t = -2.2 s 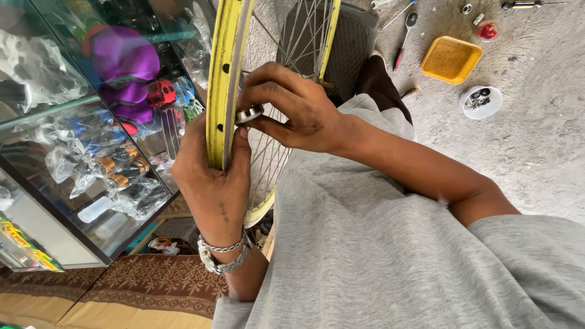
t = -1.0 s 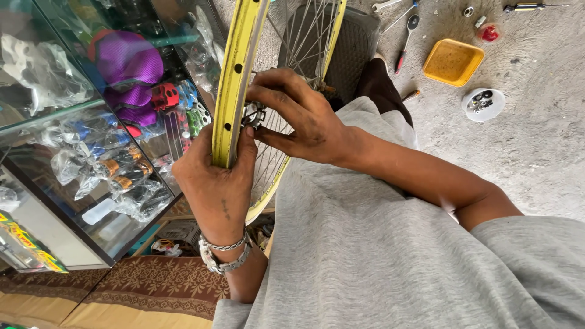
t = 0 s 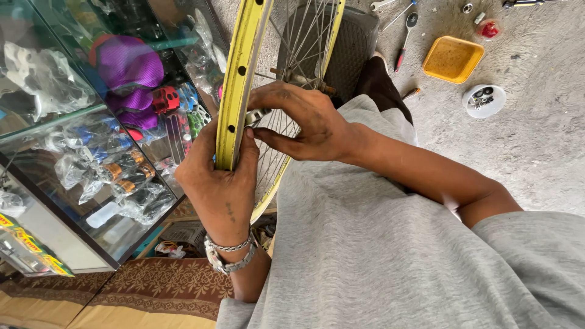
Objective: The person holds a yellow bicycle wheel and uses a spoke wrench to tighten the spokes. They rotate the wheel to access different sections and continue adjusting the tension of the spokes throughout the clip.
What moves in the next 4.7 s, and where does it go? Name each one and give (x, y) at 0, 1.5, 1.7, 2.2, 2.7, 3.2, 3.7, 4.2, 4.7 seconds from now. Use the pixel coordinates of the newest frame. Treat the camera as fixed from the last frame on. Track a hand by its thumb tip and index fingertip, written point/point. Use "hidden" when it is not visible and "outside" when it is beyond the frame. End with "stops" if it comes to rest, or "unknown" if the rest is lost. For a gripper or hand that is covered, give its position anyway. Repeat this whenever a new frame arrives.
yellow bicycle wheel: (279, 71) (278, 53) (282, 53) (282, 55) (290, 54) (288, 59) (294, 56) stops
round metal spoke wrench: (256, 116) (245, 107) (251, 110) (250, 111) (264, 117) (257, 111) (262, 114) (268, 115) (268, 124)
left hand: (244, 133)/(237, 123) (238, 126)/(226, 120) (239, 127)/(229, 119) (253, 128)/(229, 122) (273, 129)/(233, 109) (251, 130)/(231, 119) (253, 135)/(229, 108) (258, 129)/(232, 112) (283, 124)/(243, 113)
right hand: (254, 133)/(250, 103) (260, 120)/(249, 91) (265, 111)/(257, 99) (255, 129)/(236, 89) (267, 120)/(251, 82) (267, 133)/(254, 89) (276, 123)/(272, 110) (255, 115)/(263, 98) (271, 118)/(253, 101)

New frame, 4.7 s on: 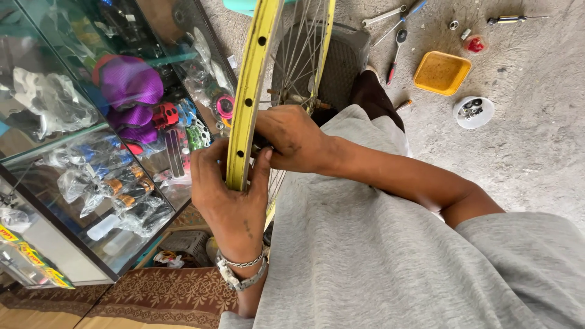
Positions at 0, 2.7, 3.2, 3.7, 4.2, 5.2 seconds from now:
yellow bicycle wheel: (279, 91) (270, 27) (262, 33) (255, 34) (259, 32) (261, 33)
round metal spoke wrench: (257, 149) (258, 115) (249, 115) (246, 137) (246, 128) (247, 112)
left hand: (268, 152)/(232, 143) (259, 101)/(248, 93) (255, 110)/(237, 96) (248, 103)/(230, 97) (251, 97)/(234, 96) (253, 104)/(234, 102)
right hand: (260, 143)/(243, 129) (234, 118)/(232, 96) (237, 119)/(229, 112) (227, 126)/(237, 117) (215, 154)/(201, 122) (240, 109)/(231, 105)

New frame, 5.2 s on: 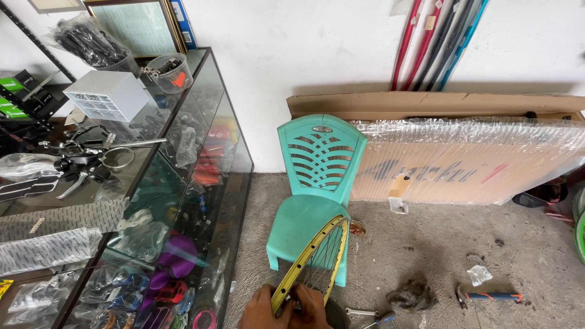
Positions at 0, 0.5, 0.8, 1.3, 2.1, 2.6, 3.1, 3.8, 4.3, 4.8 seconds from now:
yellow bicycle wheel: (315, 265) (319, 268) (307, 271) (303, 285) stops
round metal spoke wrench: (292, 301) (298, 304) (293, 304) (288, 300) (289, 303) (290, 302) (291, 301) (289, 312) stops
left hand: (291, 301)/(276, 296) (293, 307)/(282, 299) (281, 304)/(281, 291) (278, 312)/(277, 295) (281, 313)/(280, 298) (282, 314)/(280, 294) (282, 313)/(279, 293) (289, 307)/(271, 307) (287, 312)/(265, 314) (287, 313)/(267, 316)
right hand: (289, 297)/(285, 291) (289, 309)/(285, 294) (289, 310)/(287, 291) (284, 304)/(280, 295) (284, 306)/(285, 298) (285, 304)/(285, 299) (283, 309)/(286, 296) (287, 306)/(288, 312) (276, 314)/(277, 294) (279, 315)/(268, 305)

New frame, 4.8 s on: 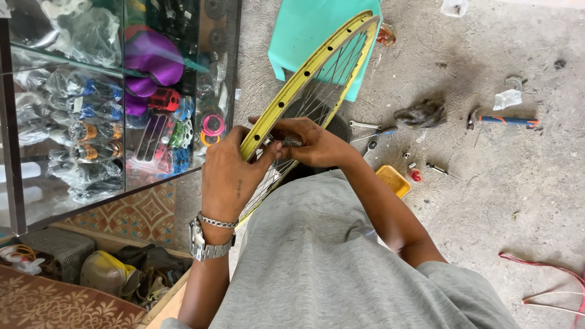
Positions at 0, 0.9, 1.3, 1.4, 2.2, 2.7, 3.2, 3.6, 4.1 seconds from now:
yellow bicycle wheel: (306, 110) (324, 103) (326, 103) (326, 103) (321, 113) (321, 116) (308, 130) (309, 169) (315, 167)
round metal spoke wrench: (282, 142) (299, 138) (294, 140) (294, 140) (286, 150) (286, 163) (265, 194) hidden hidden
left hand: (279, 143)/(255, 143) (281, 147)/(270, 130) (301, 139)/(265, 133) (300, 141)/(264, 136) (278, 162)/(255, 159) (277, 174)/(254, 169) (258, 212)/(242, 208) (270, 262)/(271, 261) (282, 275)/(286, 274)
right hand: (265, 149)/(251, 136) (273, 141)/(293, 131) (289, 136)/(288, 141) (288, 136)/(290, 138) (285, 165)/(279, 162) (280, 176)/(280, 171) (270, 207)/(260, 187) (278, 242)/(262, 236) (295, 241)/(282, 243)

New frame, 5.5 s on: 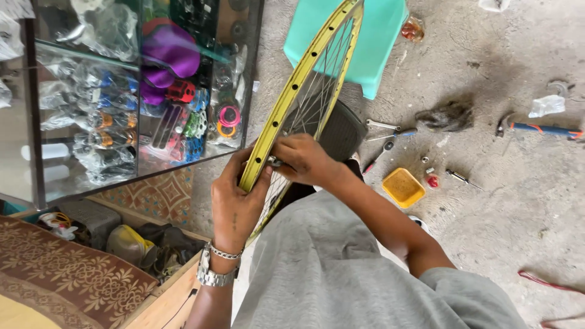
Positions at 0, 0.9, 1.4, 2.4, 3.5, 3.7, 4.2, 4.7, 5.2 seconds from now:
yellow bicycle wheel: (300, 110) (306, 141) (297, 135) (301, 135) (307, 129) (299, 126) (292, 123) (300, 137) (259, 171)
round metal spoke wrench: (274, 162) (346, 165) (319, 154) (353, 106) (333, 149) (334, 143) (335, 144) hidden hidden
left hand: (268, 166)/(258, 146) (283, 174)/(285, 159) (286, 177)/(287, 159) (283, 178)/(283, 159) (281, 123)/(286, 122) (274, 120)/(281, 120) (278, 122)/(286, 118) (294, 131)/(292, 126) (167, 198)/(191, 194)
right hand: (266, 165)/(278, 157) (331, 162)/(334, 141) (304, 147)/(306, 135) (328, 103)/(341, 85) (319, 143)/(321, 138) (319, 140)/(321, 135) (320, 140)/(324, 141) (320, 160)/(321, 158) (292, 184)/(291, 186)

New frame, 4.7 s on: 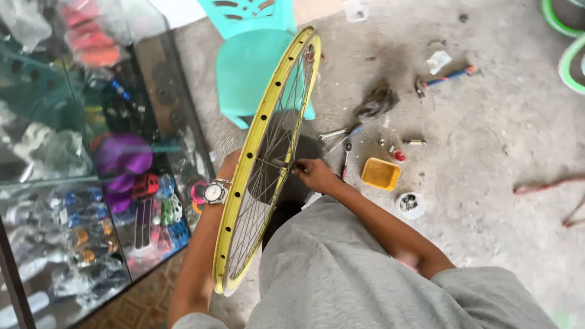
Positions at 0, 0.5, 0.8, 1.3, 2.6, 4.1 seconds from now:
yellow bicycle wheel: (267, 161) (246, 204) (289, 179) (250, 189) (203, 248) (201, 251)
round metal spoke wrench: hidden hidden hidden hidden (217, 226) (209, 240)
left hand: (259, 157)/(256, 156) (173, 258)/(194, 247) (124, 321)/(177, 258) (183, 270)/(192, 248) (226, 271)/(221, 251) (229, 273)/(225, 255)
right hand: (293, 171)/(293, 169) (282, 208)/(282, 211) (281, 201)/(282, 196) (275, 197)/(280, 191) (200, 212)/(195, 205) (195, 228)/(190, 224)

